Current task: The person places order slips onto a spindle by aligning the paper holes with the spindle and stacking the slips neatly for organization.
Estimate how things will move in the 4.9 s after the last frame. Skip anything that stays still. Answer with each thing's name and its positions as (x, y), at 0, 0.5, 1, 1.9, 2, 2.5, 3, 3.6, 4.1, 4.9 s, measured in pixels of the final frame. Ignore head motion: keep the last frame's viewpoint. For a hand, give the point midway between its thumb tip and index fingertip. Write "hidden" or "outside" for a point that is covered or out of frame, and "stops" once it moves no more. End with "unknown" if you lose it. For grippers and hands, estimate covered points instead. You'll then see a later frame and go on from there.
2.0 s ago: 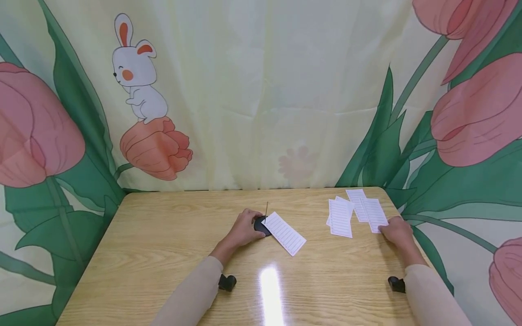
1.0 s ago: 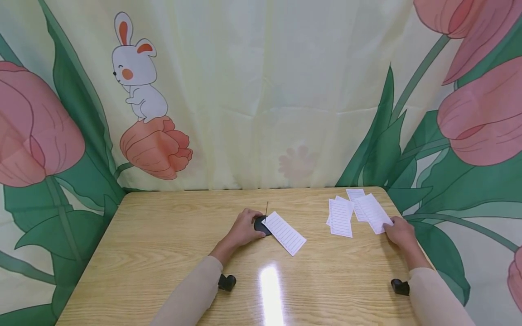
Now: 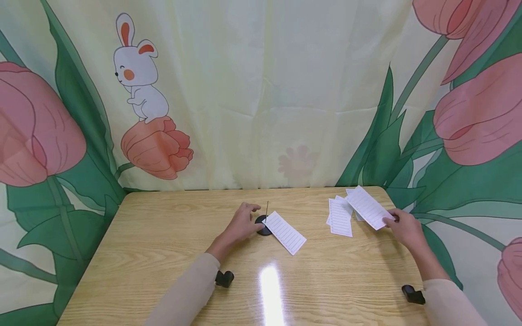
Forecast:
white printed order slip: (368, 207) (358, 203) (345, 196) (319, 192) (316, 193) (307, 195) (299, 196) (293, 201) stops
left hand: (265, 217) (266, 206) (270, 197) (285, 185) (287, 185) (285, 185) (278, 188) (273, 193) (272, 196) (271, 197)
right hand: (390, 218) (379, 211) (367, 204) (340, 199) (337, 199) (328, 201) (318, 202) (312, 206) stops

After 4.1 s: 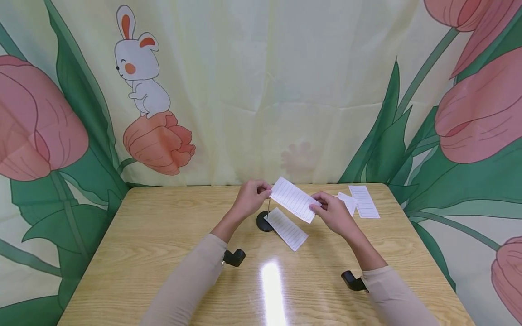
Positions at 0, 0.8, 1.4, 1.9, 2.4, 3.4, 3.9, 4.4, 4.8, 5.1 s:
white printed order slip: (294, 199) (294, 200) (293, 202) (293, 203) (292, 206) (288, 222) (286, 226) stops
left hand: (274, 193) (273, 194) (273, 195) (273, 195) (272, 198) (271, 210) (269, 215) stops
right hand: (313, 205) (312, 206) (311, 207) (311, 208) (310, 211) (305, 227) (304, 232) (304, 234) (304, 234) (313, 233)

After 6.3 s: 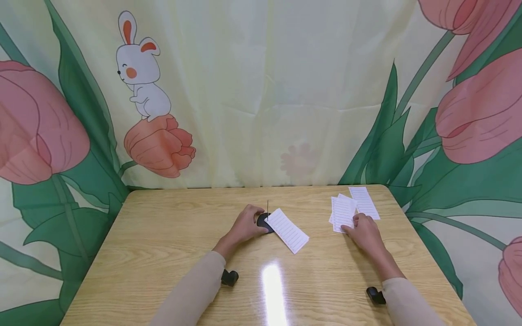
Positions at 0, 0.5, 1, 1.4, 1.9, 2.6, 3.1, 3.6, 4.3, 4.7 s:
white printed order slip: (344, 215) (344, 215) (339, 215) (338, 215) (339, 216) (339, 214) (339, 209) (335, 202) (326, 193) (319, 190)
left hand: (269, 222) (269, 223) (270, 223) (270, 223) (270, 223) (269, 218) (268, 207) (268, 197) (280, 186) (289, 182)
right hand: (353, 225) (357, 227) (357, 227) (357, 228) (358, 227) (361, 224) (362, 218) (358, 213) (351, 202) (344, 199)

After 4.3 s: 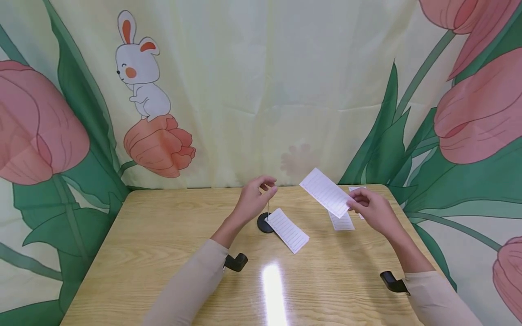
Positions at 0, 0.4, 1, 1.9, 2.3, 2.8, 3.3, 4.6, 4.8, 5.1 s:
white printed order slip: (326, 193) (319, 190) (307, 192) (296, 198) (293, 200) (292, 202) (292, 203) stops
left hand: (280, 186) (289, 182) (286, 183) (277, 190) (273, 194) (271, 198) (271, 199) stops
right hand: (351, 202) (345, 199) (331, 199) (317, 204) (314, 206) (314, 207) stops

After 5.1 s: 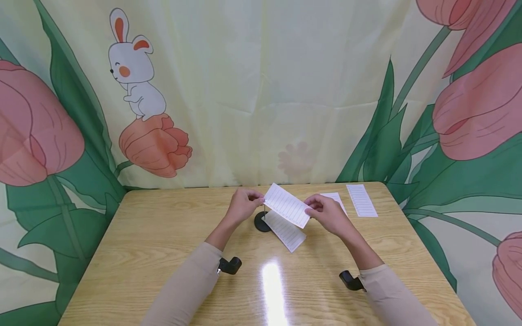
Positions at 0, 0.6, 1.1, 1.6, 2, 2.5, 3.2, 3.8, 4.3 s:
white printed order slip: (287, 206) (287, 210) (284, 217) (284, 224) (284, 228) stops
left hand: (267, 201) (268, 203) (266, 208) (267, 213) (266, 216) stops
right hand: (308, 208) (307, 215) (303, 221) (303, 226) (301, 230) (300, 231) (304, 232) (330, 223) (358, 213)

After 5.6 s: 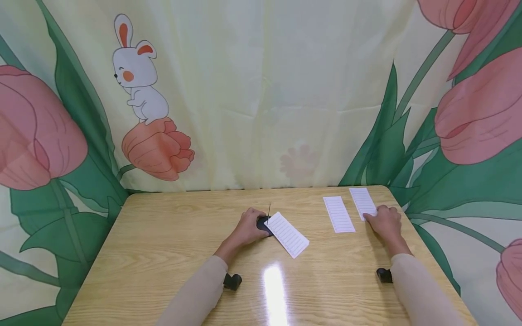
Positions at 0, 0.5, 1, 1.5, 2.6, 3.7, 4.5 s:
white printed order slip: (363, 203) (363, 202) (362, 203) (361, 208) (358, 205) (332, 195) (311, 197)
left hand: (270, 225) (270, 225) (270, 225) (270, 226) (271, 223) (274, 199) (284, 190)
right hand: (377, 214) (377, 216) (379, 216) (381, 216) (379, 215) (356, 201) (333, 202)

